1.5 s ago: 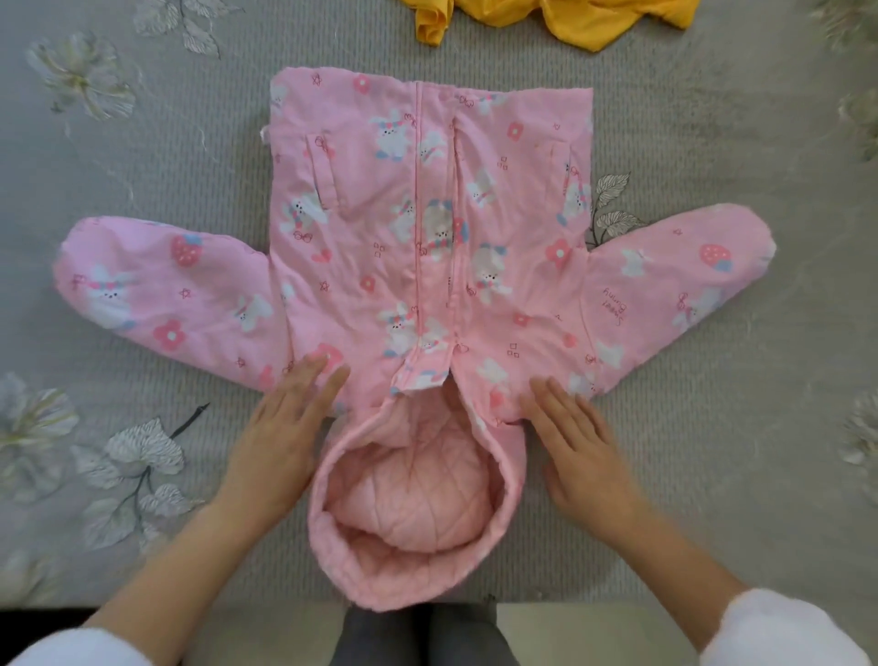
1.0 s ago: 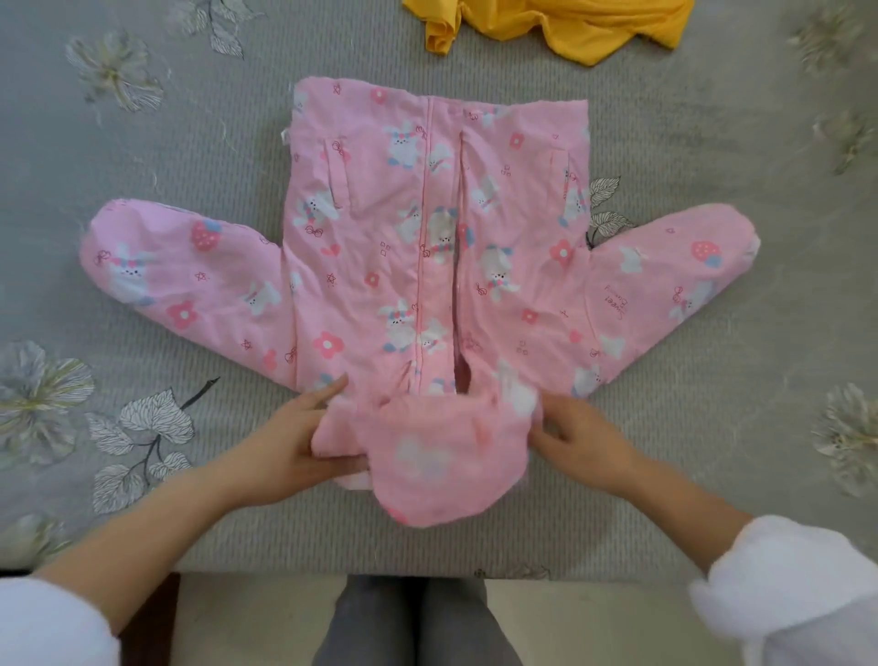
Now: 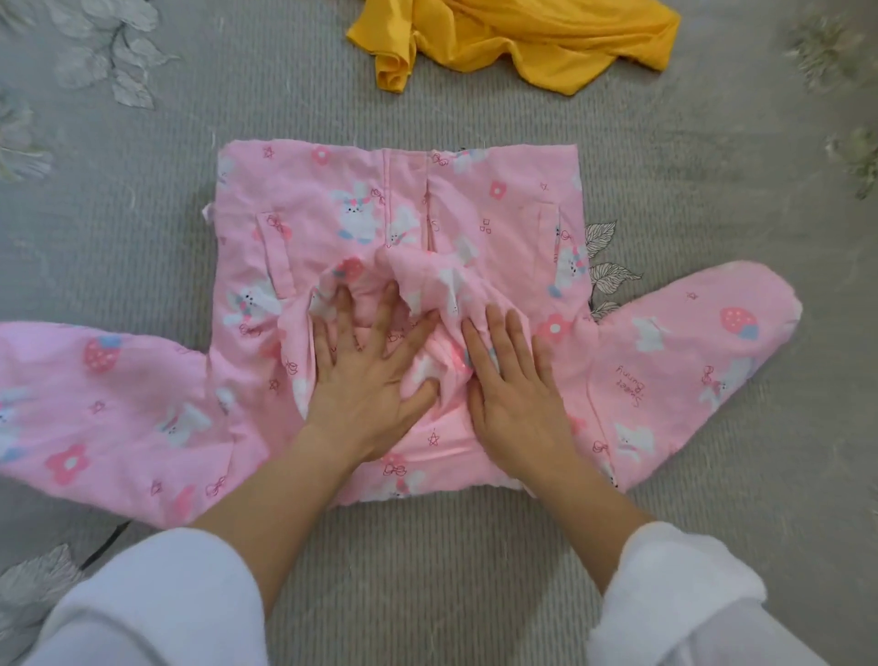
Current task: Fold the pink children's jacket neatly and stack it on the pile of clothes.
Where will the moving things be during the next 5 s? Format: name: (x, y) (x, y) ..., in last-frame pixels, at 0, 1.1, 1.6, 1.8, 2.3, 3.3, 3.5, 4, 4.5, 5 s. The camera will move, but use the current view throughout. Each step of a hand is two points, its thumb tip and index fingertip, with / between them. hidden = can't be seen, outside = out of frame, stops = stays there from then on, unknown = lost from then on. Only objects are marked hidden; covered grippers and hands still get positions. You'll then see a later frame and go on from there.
pink children's jacket: (405, 323) (402, 313) (399, 320) (402, 325) (404, 323) (408, 325) (403, 330) (415, 365) (477, 488) (446, 446)
left hand: (434, 376)/(428, 306) (448, 368)/(434, 298) (439, 367)/(427, 298) (346, 365)/(375, 324) (116, 444)/(103, 452) (378, 329)/(375, 276) (380, 334)/(379, 280) (369, 395)/(391, 344) (263, 456)/(378, 454) (311, 407)/(322, 409)
right hand: (476, 375)/(474, 321) (531, 253)/(550, 219) (416, 277)/(421, 232) (380, 312)/(413, 249) (362, 355)/(415, 257) (419, 418)/(445, 301) (469, 528)/(440, 397) (446, 448)/(468, 457) (534, 489)/(546, 500) (540, 403)/(546, 334)

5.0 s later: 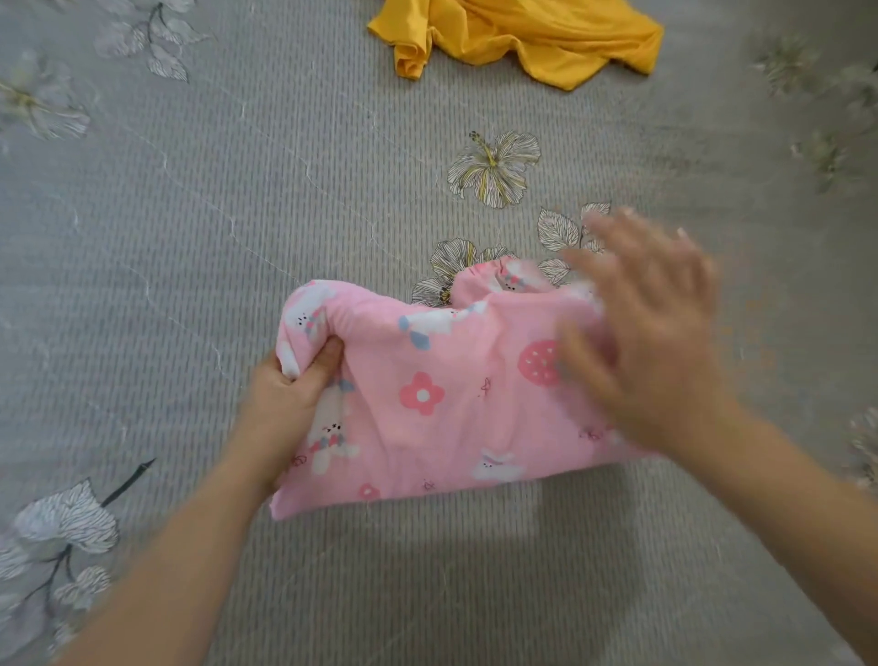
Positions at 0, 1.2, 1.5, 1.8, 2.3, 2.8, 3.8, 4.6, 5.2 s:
pink children's jacket: (460, 391) (475, 386) (487, 500) outside outside outside outside outside outside
left hand: (344, 336)/(350, 344) (342, 377)/(301, 323) (358, 479)/(312, 457) (471, 596)/(404, 512) outside outside outside outside outside
right hand: (560, 312)/(563, 258) (580, 359)/(626, 346) (620, 485)/(643, 487) outside outside unknown

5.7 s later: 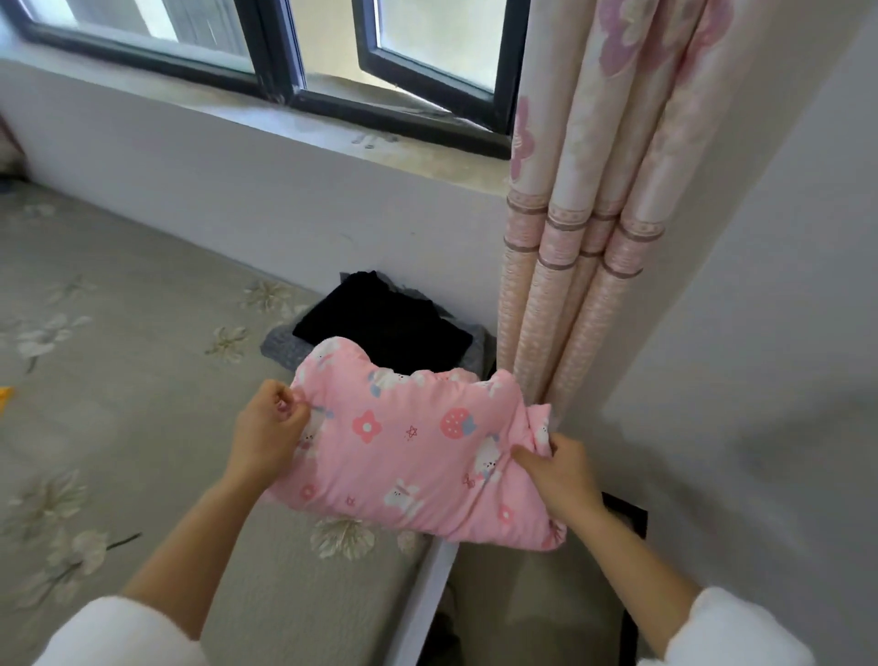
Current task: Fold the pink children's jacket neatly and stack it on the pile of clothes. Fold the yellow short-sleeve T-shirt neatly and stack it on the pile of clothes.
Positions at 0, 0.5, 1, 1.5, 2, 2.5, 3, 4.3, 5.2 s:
pink children's jacket: (414, 450) (375, 293) (373, 306) (374, 331) (377, 302) stops
left hand: (300, 402)/(290, 412) (298, 230)/(301, 229) (364, 283)/(361, 267) (371, 310)/(363, 294) (333, 323)/(324, 312) outside/(126, 651) unknown
right hand: (512, 449)/(521, 458) (451, 312)/(458, 325) (394, 308)/(399, 280) (394, 333)/(394, 312) (383, 329)/(387, 312) (255, 597)/(244, 541) unknown

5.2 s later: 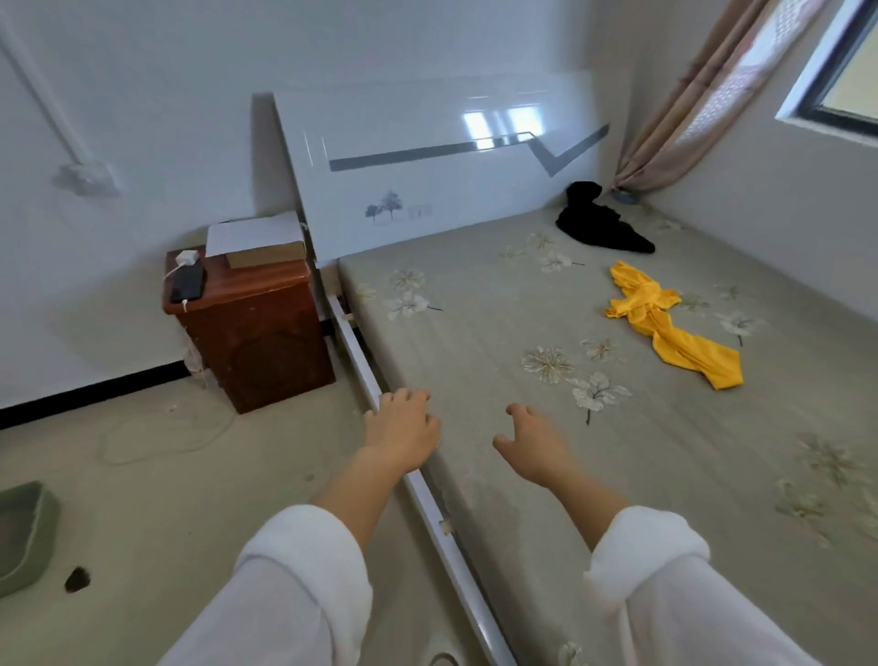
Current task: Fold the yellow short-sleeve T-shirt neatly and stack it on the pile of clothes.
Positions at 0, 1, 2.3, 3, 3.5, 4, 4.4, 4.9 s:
yellow short-sleeve T-shirt: (664, 325) (664, 325) (634, 321) (539, 339) (530, 274) (538, 227) (524, 203) (514, 231)
left hand: (432, 409)/(428, 391) (505, 299)/(507, 300) (542, 318)/(550, 310) (497, 335)/(496, 345) (538, 172)/(527, 192) (496, 93)/(509, 105) (544, 86)/(536, 101) (532, 159)/(544, 165)
right hand: (495, 432)/(509, 406) (545, 322)/(560, 328) (593, 322)/(599, 327) (504, 355)/(507, 362) (582, 295)/(576, 287) (634, 234)/(628, 236) (585, 202)/(604, 195) (574, 161)/(564, 163)

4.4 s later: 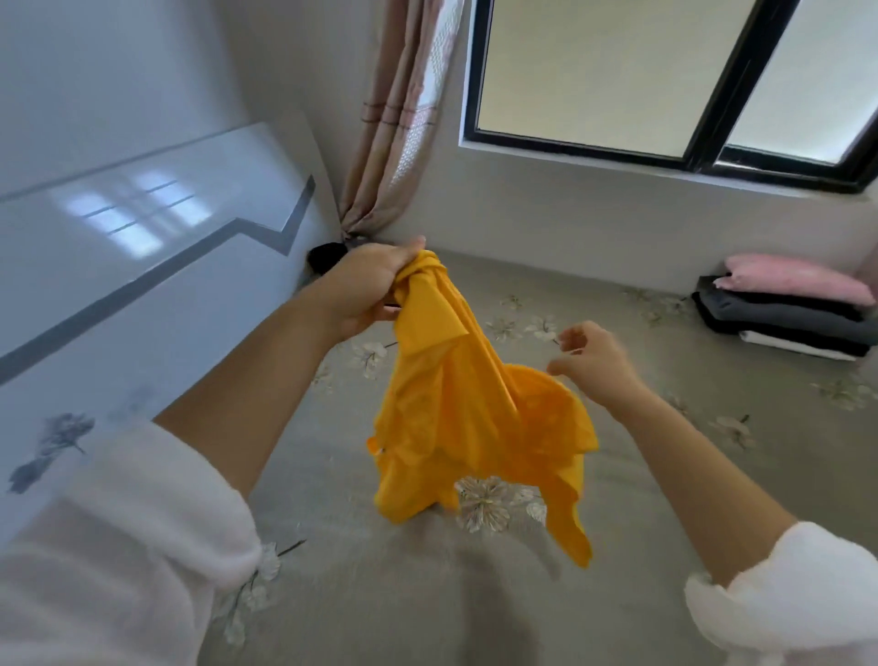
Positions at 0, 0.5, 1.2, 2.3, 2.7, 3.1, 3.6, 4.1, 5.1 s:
yellow short-sleeve T-shirt: (466, 412) (436, 432) (480, 417) (463, 398) (464, 393) (496, 277) (451, 426) (438, 498) (455, 508)
left hand: (425, 235)/(428, 265) (420, 331)/(433, 327) (412, 418)/(398, 429) (341, 311)/(325, 315) (386, 266)/(395, 268) (369, 196)/(372, 187) (346, 461)/(352, 435) (334, 610)/(322, 575) outside
right hand: (548, 370)/(555, 346) (498, 320)/(485, 326) (619, 302)/(603, 304) (661, 321)/(671, 328) (626, 290)/(613, 284) (679, 253)/(668, 245) (583, 502)/(591, 499) outside (628, 625)/(626, 620)

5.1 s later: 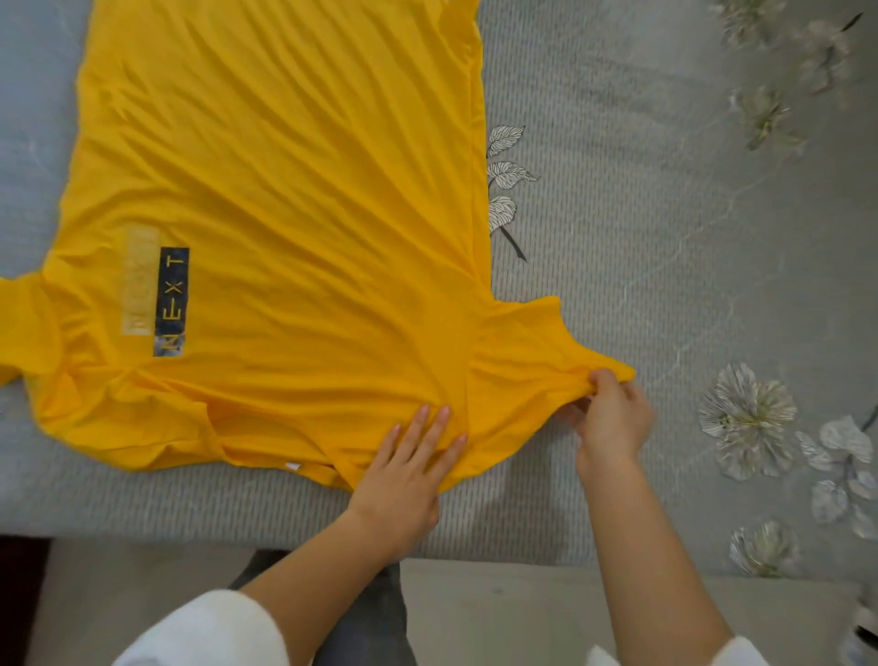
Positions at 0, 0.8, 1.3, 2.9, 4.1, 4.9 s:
yellow short-sleeve T-shirt: (281, 227) (278, 245) (259, 236) (258, 243) (242, 321) (270, 276)
left hand: (432, 518)/(456, 447) (274, 473)/(289, 428) (128, 509)/(136, 501) (103, 502)/(158, 415) (104, 245)/(106, 264) (87, 388)/(61, 388)
right hand: (591, 375)/(591, 373) (361, 393)/(358, 376) (263, 458)/(276, 460) (368, 542)/(354, 447) (368, 242)/(366, 233) (432, 361)/(448, 368)

